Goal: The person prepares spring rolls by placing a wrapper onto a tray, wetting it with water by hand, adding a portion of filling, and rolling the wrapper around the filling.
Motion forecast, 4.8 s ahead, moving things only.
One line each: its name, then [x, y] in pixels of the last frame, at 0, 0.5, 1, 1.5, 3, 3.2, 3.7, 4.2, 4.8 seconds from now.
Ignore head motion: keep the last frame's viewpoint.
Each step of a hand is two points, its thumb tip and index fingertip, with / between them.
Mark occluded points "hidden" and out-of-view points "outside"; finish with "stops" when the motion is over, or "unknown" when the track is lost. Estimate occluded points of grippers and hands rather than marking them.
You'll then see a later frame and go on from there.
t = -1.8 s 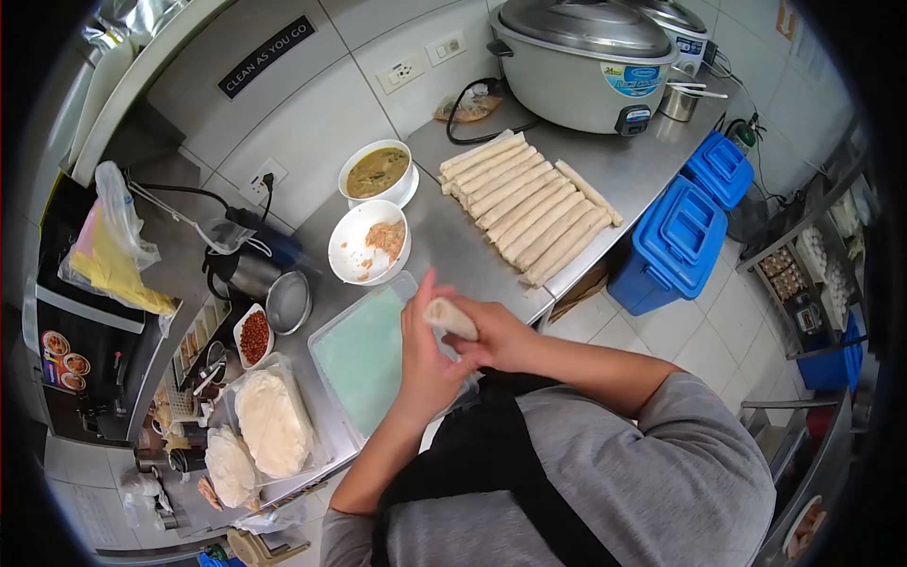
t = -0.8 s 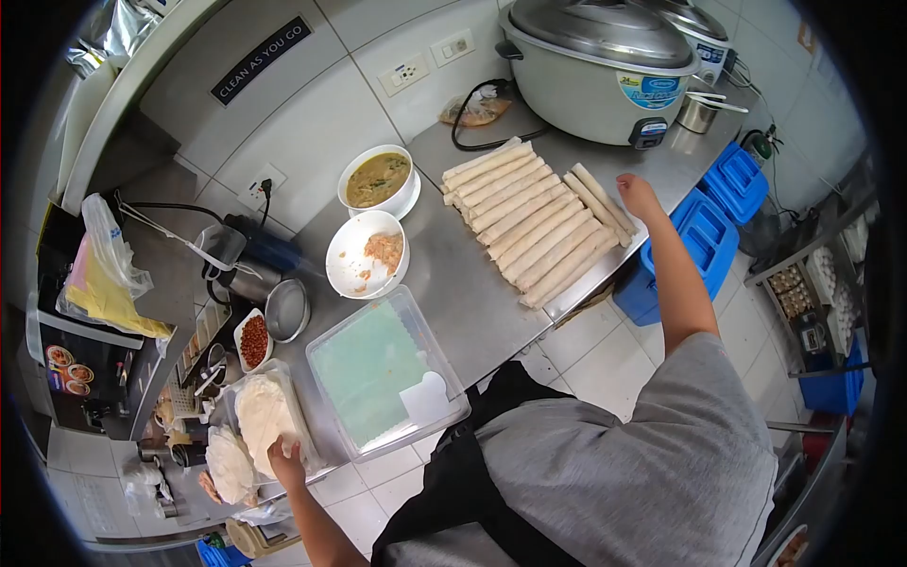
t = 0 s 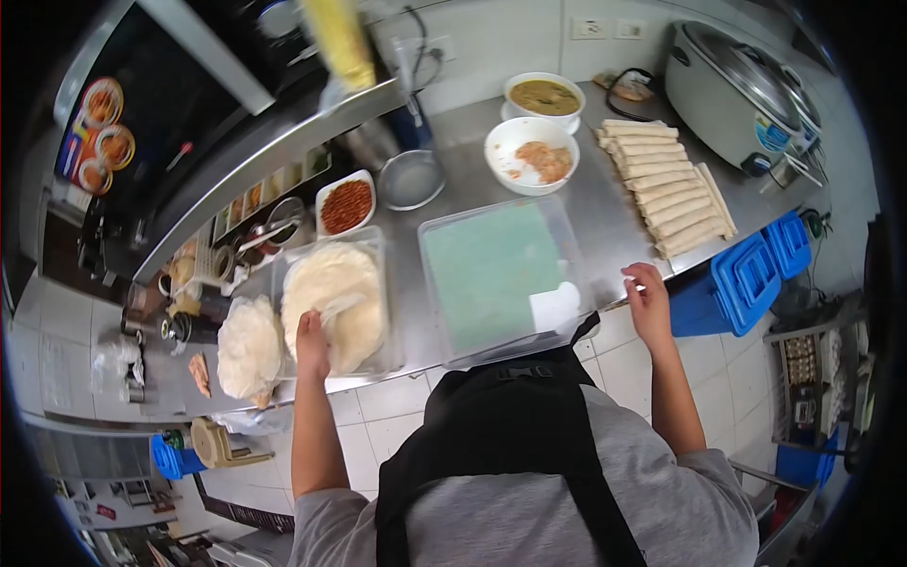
thin round spring roll wrapper: [337, 305] [375, 314] [484, 274] [490, 256] [505, 272] [500, 269] [495, 274] [483, 285] [479, 273]
left hand: [316, 313]/[322, 312] [346, 262]/[368, 254] [442, 280]/[432, 252] [450, 274]/[445, 248] [471, 288]/[458, 257] [476, 312]/[475, 284] [510, 336]/[512, 315] [462, 279]/[476, 287] [446, 293]/[448, 273]
right hand: [629, 281]/[627, 271] [489, 322]/[502, 270] [538, 279]/[535, 256] [529, 255]/[517, 246] [554, 275]/[548, 244] [547, 316]/[534, 289] [526, 310]/[531, 299] [564, 280]/[564, 270] [526, 265]/[521, 248]

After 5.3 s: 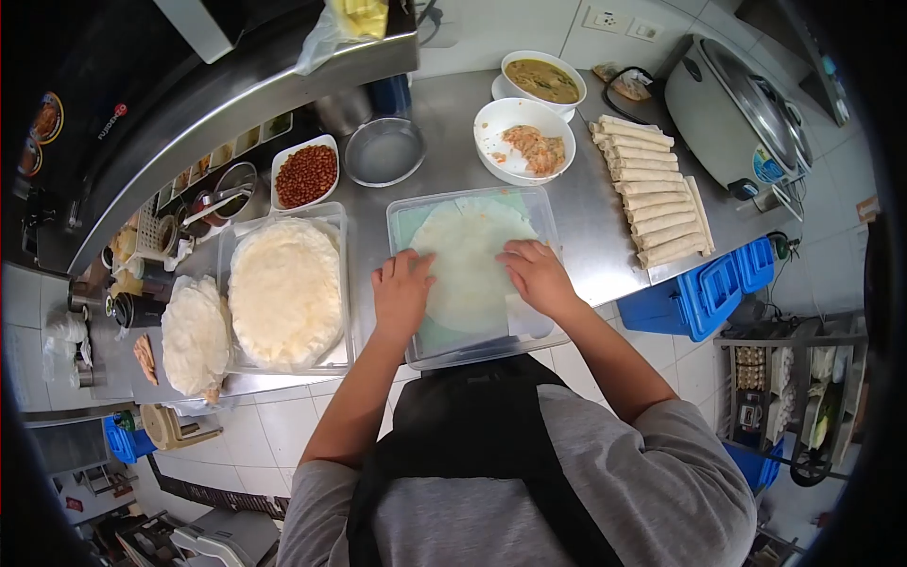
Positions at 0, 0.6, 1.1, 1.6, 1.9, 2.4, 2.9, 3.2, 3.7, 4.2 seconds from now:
portion of pinkish-orange filling: hidden hidden hidden hidden hidden hidden hidden [542, 147] [530, 158] [491, 240]
left hand: [430, 282]/[430, 256] [440, 301]/[440, 269] [442, 306]/[430, 272] [432, 295]/[419, 262] [434, 297]/[419, 261] [435, 297]/[418, 261] [435, 298]/[418, 262] [434, 298]/[418, 262] [430, 301]/[417, 263] [433, 311]/[430, 284]
right hand: [510, 267]/[503, 250] [510, 273]/[507, 239] [356, 193]/[375, 167] [478, 177]/[446, 190] [450, 250]/[459, 213] [490, 256]/[512, 223] [490, 269]/[518, 228] [534, 217]/[531, 156] [544, 192]/[534, 173] [504, 252]/[495, 242]

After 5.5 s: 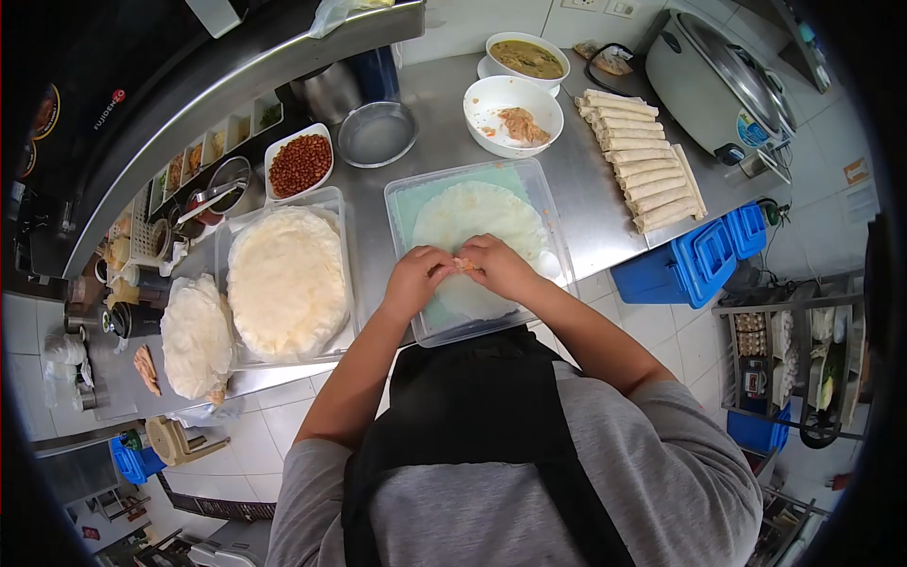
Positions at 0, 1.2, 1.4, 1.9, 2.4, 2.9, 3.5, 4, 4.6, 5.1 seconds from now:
portion of pinkish-orange filling: [462, 264] [471, 263] [477, 263] [489, 266] [496, 264] [501, 265] [495, 266] stops
left hand: [452, 279]/[451, 258] [467, 273]/[470, 249] [469, 278]/[472, 253] [482, 275]/[486, 253] [498, 276]/[498, 257] [503, 277]/[505, 258] [516, 276]/[519, 259] [523, 278]/[528, 255] [526, 270]/[526, 260] [514, 279]/[515, 261]
right hand: [466, 279]/[459, 260] [480, 275]/[474, 258] [485, 275]/[483, 254] [497, 279]/[495, 258] [516, 275]/[513, 266] [515, 277]/[513, 257] [539, 276]/[540, 259] [540, 266]/[543, 256] [548, 261]/[548, 247] [524, 278]/[519, 260]

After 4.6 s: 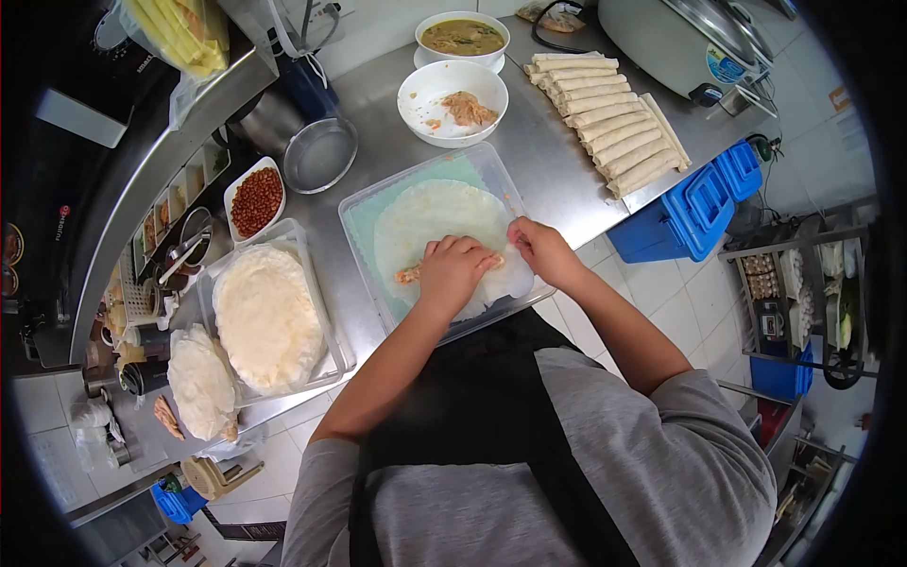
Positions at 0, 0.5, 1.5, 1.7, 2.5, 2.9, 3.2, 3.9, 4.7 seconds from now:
thin round spring roll wrapper: [441, 232] [441, 232] [441, 232] [441, 232] [441, 232] [441, 251] stops
left hand: [490, 265]/[489, 254] [482, 276]/[479, 257] [418, 292]/[412, 266] [415, 294]/[407, 265] [386, 274]/[381, 270] [388, 267]/[370, 239] [385, 267]/[369, 237] [388, 275]/[371, 246] [392, 278]/[401, 245]
right hand: [516, 249]/[513, 235] [493, 272]/[484, 255] [494, 273]/[490, 252] [497, 278]/[493, 252] [514, 255]/[517, 243] [503, 242]/[510, 230] [504, 246]/[511, 236] [508, 248]/[510, 224] [510, 268]/[496, 234]

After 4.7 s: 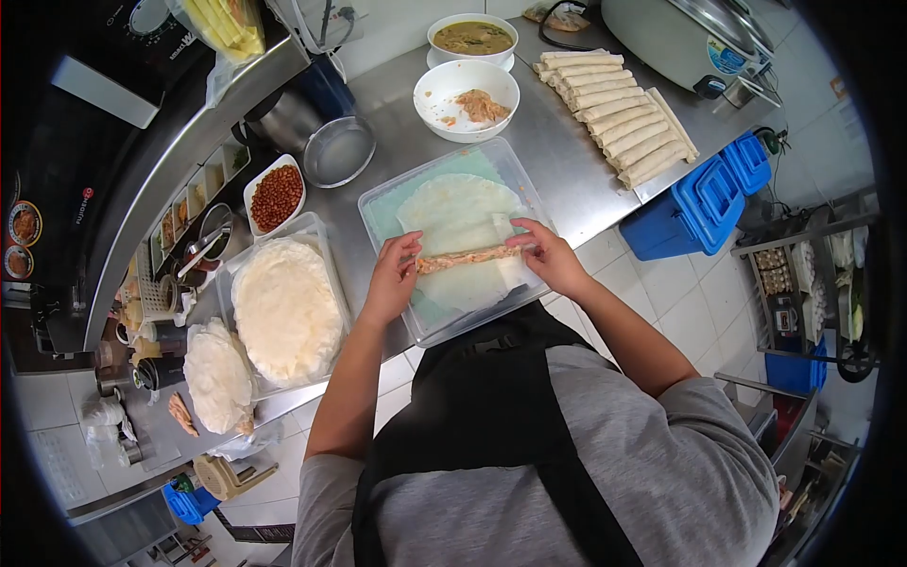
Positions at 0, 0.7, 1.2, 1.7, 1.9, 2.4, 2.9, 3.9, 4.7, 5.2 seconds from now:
thin round spring roll wrapper: [462, 240] [462, 239] [464, 239] [461, 240] [461, 240] [459, 219] [455, 217] [453, 227] [446, 230] [444, 235]
left hand: [411, 268]/[421, 235] [422, 278]/[438, 228] [426, 285]/[438, 260] [430, 296]/[437, 286] [431, 273]/[433, 263] [418, 229]/[415, 227] [415, 229]/[415, 218] [445, 263]/[441, 239] [471, 270]/[468, 246] [488, 275]/[488, 252]
right hand: [527, 256]/[513, 223] [516, 261]/[508, 224] [516, 262]/[517, 238] [511, 294]/[508, 268] [505, 286]/[504, 263] [494, 227]/[501, 223] [493, 219]/[494, 207] [436, 205]/[420, 203] stops

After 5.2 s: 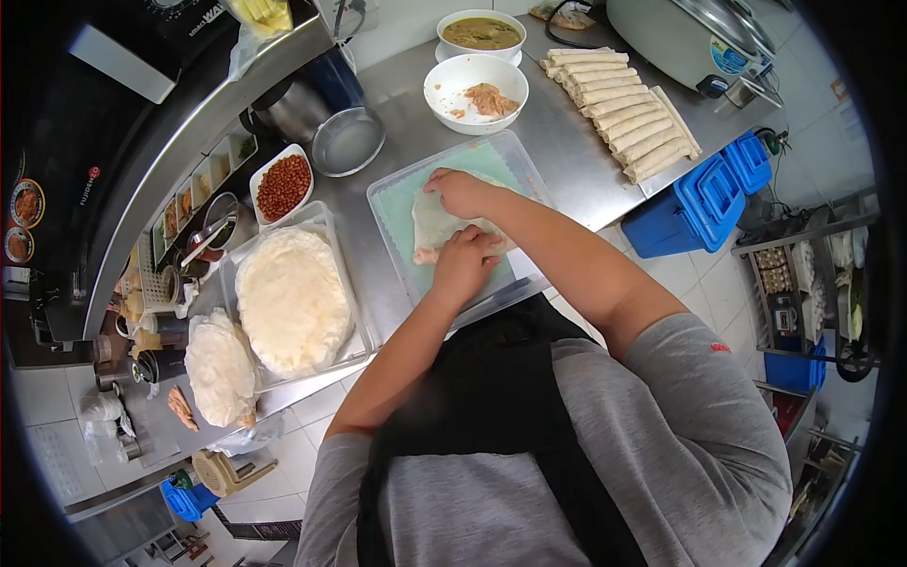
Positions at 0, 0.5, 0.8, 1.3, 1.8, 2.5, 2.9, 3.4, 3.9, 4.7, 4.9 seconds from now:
thin round spring roll wrapper: [453, 225] [465, 219] [463, 216] [462, 215] [462, 215] [465, 214] [461, 212] [473, 218] stops
left hand: [497, 265]/[497, 242] [494, 268]/[499, 245] [507, 242]/[501, 225] [508, 242]/[501, 238] [503, 242]/[502, 231] [499, 254]/[506, 239] [507, 231]/[512, 219] [494, 262]/[492, 243] [511, 267]/[510, 248] [520, 273]/[515, 256] [519, 273]/[515, 257]
right hand: [448, 198]/[426, 194] [511, 254]/[500, 244] [519, 257]/[521, 232] [521, 255]/[523, 230] [512, 229]/[511, 221] [514, 230]/[515, 217] [540, 221]/[539, 209] [519, 260]/[510, 245] [507, 224]/[496, 217] [537, 263]/[531, 250] [530, 263]/[526, 245]

